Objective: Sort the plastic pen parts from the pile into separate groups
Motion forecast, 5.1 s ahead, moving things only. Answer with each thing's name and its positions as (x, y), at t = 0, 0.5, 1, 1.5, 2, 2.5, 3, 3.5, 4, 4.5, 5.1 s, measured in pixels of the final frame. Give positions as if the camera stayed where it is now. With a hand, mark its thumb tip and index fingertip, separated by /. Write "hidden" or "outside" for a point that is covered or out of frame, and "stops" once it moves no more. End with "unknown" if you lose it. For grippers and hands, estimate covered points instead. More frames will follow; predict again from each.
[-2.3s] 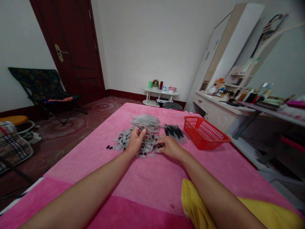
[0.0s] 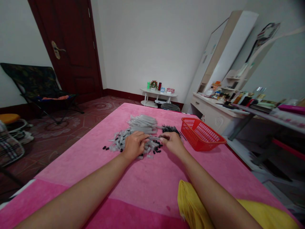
translucent grey pen barrel: (154, 137) (157, 140) (202, 126) hidden hidden hidden hidden hidden hidden hidden hidden
translucent grey pen barrel: hidden hidden hidden hidden hidden hidden hidden (144, 133) (143, 133) (135, 129) (136, 130)
thin black ink refill: hidden hidden hidden hidden hidden hidden hidden hidden hidden (171, 130) (160, 133)
left hand: (148, 139)/(150, 138) (153, 142)/(155, 135) (148, 136)/(150, 131) (148, 136)/(150, 133) (148, 137)/(150, 136) (149, 137)/(151, 137) (150, 138)/(152, 139) (147, 134)/(148, 134) (146, 134)/(147, 133) (139, 127)/(139, 127) (139, 128)/(139, 128)
right hand: (161, 140)/(159, 142) (161, 141)/(162, 145) (203, 127)/(206, 128) (164, 138)/(159, 133) (160, 138)/(154, 137) (160, 140)/(155, 135) (161, 139)/(158, 135) (161, 135)/(160, 134) (170, 139)/(173, 140) (182, 134)/(181, 135) (173, 137)/(170, 137)

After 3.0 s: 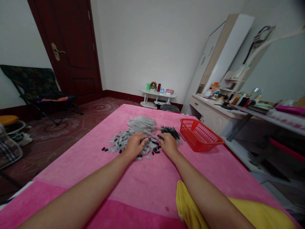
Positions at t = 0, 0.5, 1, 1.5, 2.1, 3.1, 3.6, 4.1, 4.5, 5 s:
translucent grey pen barrel: hidden (143, 134) (142, 134) (134, 131) (135, 131) (141, 132) (132, 131) (132, 131) (132, 132) (130, 130)
thin black ink refill: hidden hidden hidden (170, 131) (159, 134) hidden hidden hidden hidden hidden
left hand: (148, 139)/(150, 140) (146, 135)/(147, 135) (145, 135)/(145, 134) (137, 128)/(137, 128) (138, 129)/(138, 129) (142, 132)/(141, 130) (135, 128)/(133, 129) (136, 128)/(134, 129) (136, 128)/(135, 130) (133, 127)/(132, 128)
right hand: (160, 140)/(157, 136) (160, 136)/(159, 135) (169, 140)/(171, 140) (180, 135)/(179, 136) (171, 138)/(168, 138) (158, 139)/(153, 135) (155, 149)/(155, 145) (161, 147)/(157, 145) (153, 155)/(150, 151) (150, 145)/(152, 142)

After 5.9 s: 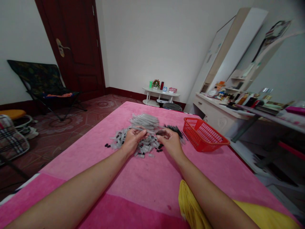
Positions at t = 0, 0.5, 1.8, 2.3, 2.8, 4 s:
left hand: (146, 131)/(145, 130) (147, 132)/(145, 130) (149, 133)/(147, 131) (148, 133)/(146, 131) (148, 131)/(147, 129) (148, 135)/(150, 133)
right hand: (157, 136)/(157, 134) (158, 137)/(157, 134) (158, 134)/(158, 142) (155, 136)/(157, 141) (159, 132)/(159, 142) (155, 148)/(155, 144)

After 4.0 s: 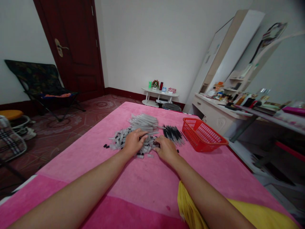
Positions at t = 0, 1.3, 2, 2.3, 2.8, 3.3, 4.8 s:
translucent grey pen barrel: (148, 134) (153, 136) (154, 138) (156, 141) (197, 125) hidden hidden
left hand: (147, 136)/(149, 134) (148, 138)/(149, 140) (149, 139)/(152, 137) (153, 141)/(157, 135) (148, 136)/(152, 132) (149, 137)/(151, 135) (146, 132)/(142, 122)
right hand: (154, 149)/(154, 145) (162, 136)/(160, 138) (161, 138)/(162, 143) (160, 143)/(161, 148) (195, 125)/(197, 124) (164, 145)/(156, 140) (161, 135)/(160, 138)

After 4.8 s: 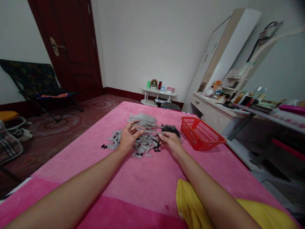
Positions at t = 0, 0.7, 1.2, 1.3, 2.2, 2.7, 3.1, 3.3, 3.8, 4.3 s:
translucent grey pen barrel: (141, 128) (139, 130) (138, 129) (136, 128) (136, 128) (139, 129) (135, 128) (132, 127) (138, 129) (143, 131)
thin black ink refill: hidden hidden hidden (173, 134) (158, 133) (151, 131) hidden hidden hidden hidden
left hand: (144, 131)/(140, 122) (142, 129)/(142, 128) (141, 129)/(141, 128) (140, 128)/(140, 128) (139, 127)/(139, 128) (141, 129)/(141, 129) (137, 127)/(136, 128) (131, 126)/(131, 126) (141, 130)/(140, 128) (143, 132)/(143, 130)
right hand: (158, 135)/(158, 137) (165, 140)/(169, 140) (175, 142)/(175, 141) (181, 141)/(180, 140) (173, 137)/(168, 137) (160, 136)/(157, 131) (162, 146)/(160, 143) (162, 145)/(159, 142) (158, 135)/(158, 134) (156, 135)/(158, 133)

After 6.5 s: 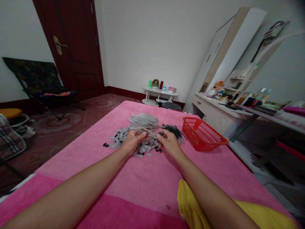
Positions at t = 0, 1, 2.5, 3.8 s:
right hand: (157, 134)/(158, 139) (169, 139)/(171, 139) (155, 145)/(157, 142) (163, 137)/(160, 138)

